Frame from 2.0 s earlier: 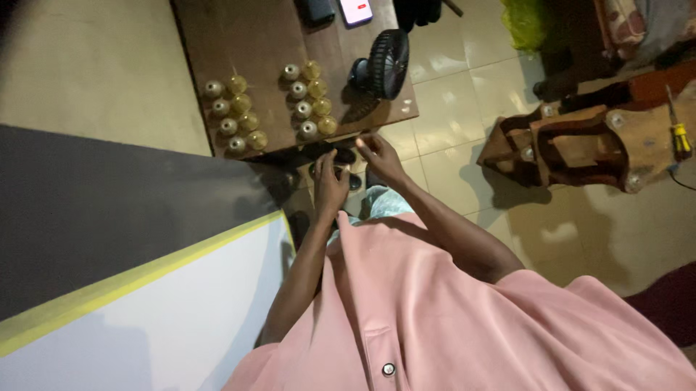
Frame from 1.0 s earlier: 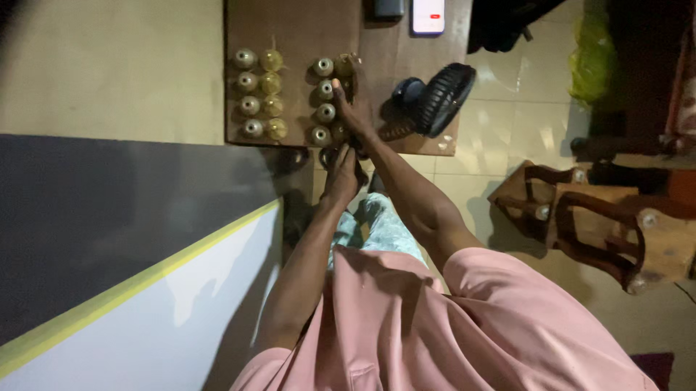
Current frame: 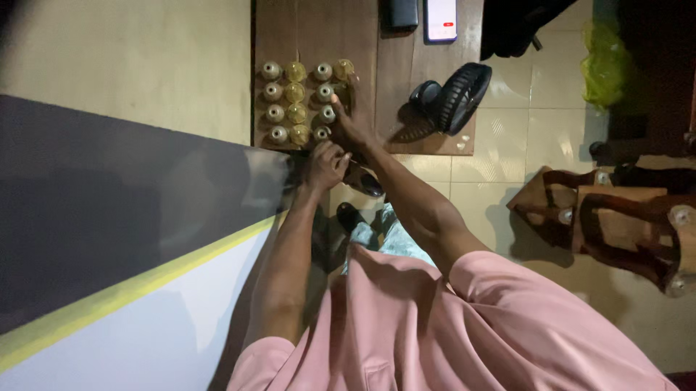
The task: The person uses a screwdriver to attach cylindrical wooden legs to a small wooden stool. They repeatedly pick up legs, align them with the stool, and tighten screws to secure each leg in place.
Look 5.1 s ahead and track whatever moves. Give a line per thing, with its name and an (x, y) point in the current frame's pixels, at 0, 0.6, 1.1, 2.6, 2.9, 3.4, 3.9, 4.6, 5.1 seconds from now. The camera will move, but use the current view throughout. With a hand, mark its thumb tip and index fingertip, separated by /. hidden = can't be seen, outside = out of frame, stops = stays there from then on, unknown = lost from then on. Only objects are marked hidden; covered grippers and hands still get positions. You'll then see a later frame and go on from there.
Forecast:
cluster of cylindrical stool legs: (332, 100) (288, 124) (288, 124) hidden hidden hidden hidden hidden hidden
left hand: (347, 154)/(338, 155) (381, 210)/(379, 203) (497, 274)/(497, 268) outside outside outside outside outside outside
right hand: (333, 98)/(349, 72) (392, 194)/(394, 184) (511, 272)/(503, 268) outside outside outside outside outside outside

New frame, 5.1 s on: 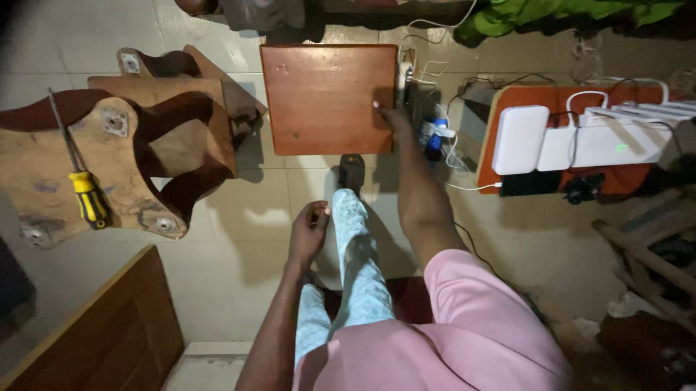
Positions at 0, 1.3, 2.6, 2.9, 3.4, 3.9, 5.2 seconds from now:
reddish-brown wooden stool with pale underside: (329, 100) (338, 158) (323, 273) (362, 249) (314, 230) (247, 314) (173, 237)
yellow and black screwdriver: (84, 190) (84, 190) (84, 190) (84, 190) (84, 190) (238, 253) (215, 316)
cream cylindrical stool leg: hidden hidden (214, 165) (244, 142) (180, 187) (130, 272) (113, 264)
left hand: (327, 213)/(325, 208) (326, 191)/(325, 184) (373, 281)/(361, 234) (403, 295)/(372, 234) (290, 201)/(275, 182) (268, 212)/(253, 206) (263, 254)/(239, 242)
right hand: (368, 99)/(379, 87) (340, 176)/(338, 149) (450, 171)/(371, 172) (423, 144)/(401, 140) (380, 231)/(372, 217) (347, 341)/(330, 301) (259, 273)/(240, 240)

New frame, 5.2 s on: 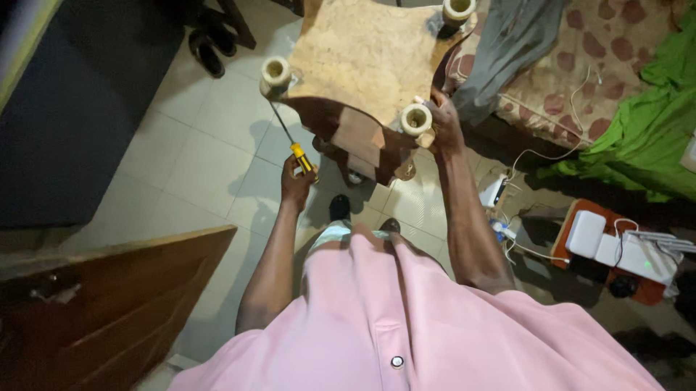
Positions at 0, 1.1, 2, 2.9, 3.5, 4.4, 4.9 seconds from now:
reddish-brown wooden stool with pale underside: (364, 71) (498, 181) stops
yellow and black screwdriver: (299, 155) (306, 156) (371, 171) (442, 173) (444, 155) (441, 156) (438, 149)
cream cylindrical stool leg: (275, 74) (273, 15) (273, 15) hidden hidden (370, 157) (373, 155)
left hand: (316, 171)/(301, 155) (319, 176)/(303, 155) (361, 200)/(355, 172) (363, 161)/(371, 150) (382, 173)/(391, 153) (387, 162)/(391, 149) (385, 169)/(385, 153)
right hand: (421, 100)/(412, 87) (410, 133)/(406, 136) (365, 174)/(368, 161) (462, 151)/(469, 127) (427, 124)/(426, 82) (418, 126)/(418, 90) (416, 119)/(428, 81)

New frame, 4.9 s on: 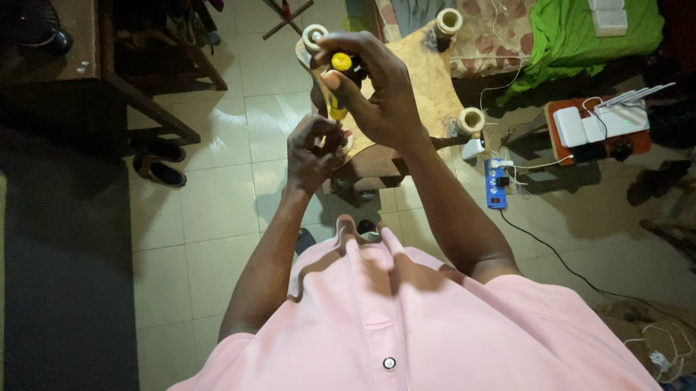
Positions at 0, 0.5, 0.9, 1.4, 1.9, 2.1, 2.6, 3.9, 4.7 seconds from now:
yellow and black screwdriver: (339, 92) (336, 92) (330, 97) (314, 108) (322, 106) (317, 106) (327, 98) (323, 109) (324, 108)
left hand: (343, 144)/(337, 130) (351, 141)/(338, 133) (339, 143)/(340, 123) (341, 152)/(332, 136) (342, 147)/(335, 138) (341, 149)/(338, 129) (339, 145)/(329, 135) (344, 159)/(336, 144) (339, 158)/(330, 144)
right hand: (326, 78)/(325, 43) (318, 81)/(342, 65) (317, 80)/(334, 65) (308, 98)/(296, 72) (311, 93)/(317, 73) (313, 87)/(305, 69) (304, 92)/(316, 65) (284, 95)/(294, 104) (284, 96)/(299, 97)

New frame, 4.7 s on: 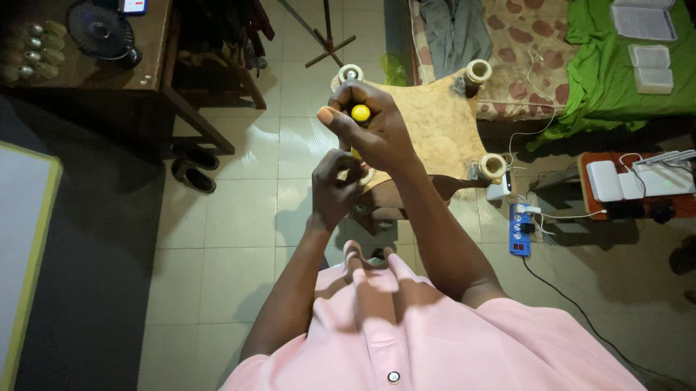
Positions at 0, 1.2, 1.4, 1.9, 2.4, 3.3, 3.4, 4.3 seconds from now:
yellow and black screwdriver: (359, 129) (406, 113) (419, 114) (420, 112) (405, 113) (500, 90) (505, 88) (489, 58)
left hand: (361, 177)/(355, 164) (359, 168)/(361, 151) (371, 164)/(362, 155) (363, 171)/(366, 150) (363, 169)/(362, 152) (375, 175)/(362, 151) stops
right hand: (324, 115)/(337, 117) (335, 112)/(359, 85) (347, 109)/(375, 91) (352, 101)/(362, 98) (344, 99)/(357, 68) (377, 135)/(380, 128) (378, 135)/(381, 125) (406, 93)/(408, 90)

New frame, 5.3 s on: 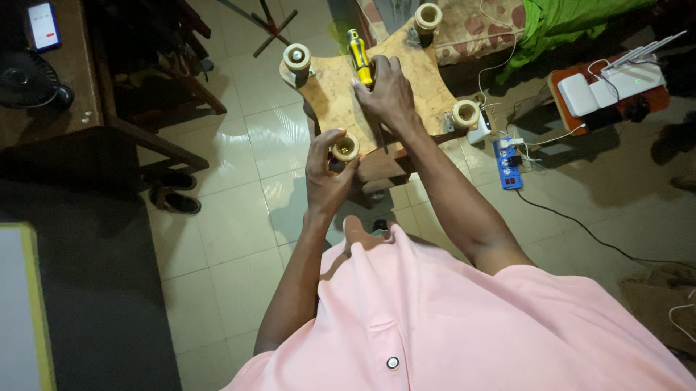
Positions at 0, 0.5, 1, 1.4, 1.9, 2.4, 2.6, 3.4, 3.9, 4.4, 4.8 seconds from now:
cream cylindrical stool leg: (345, 147) (344, 147) (356, 145) (360, 138) (344, 136) (335, 134) (336, 140) (323, 134) (341, 136) (327, 145) (305, 192)
left hand: (360, 159)/(342, 132) (361, 158)/(342, 130) (363, 160)/(350, 128) (348, 144)/(353, 132) (336, 140)/(337, 126) (331, 153)/(324, 124) (331, 158)/(331, 129) (336, 148)/(314, 117) (354, 149)/(330, 118) (307, 140)/(320, 130) (287, 191)/(299, 180)
right hand: (353, 84)/(374, 60) (361, 84)/(377, 65) (357, 143)/(359, 132) (364, 136)/(361, 122) (362, 126)/(349, 117) (356, 129)/(339, 127) (351, 130)/(336, 130) (353, 125)/(331, 129) (358, 126)/(333, 127) (387, 139)/(365, 138) (335, 179)/(330, 185)

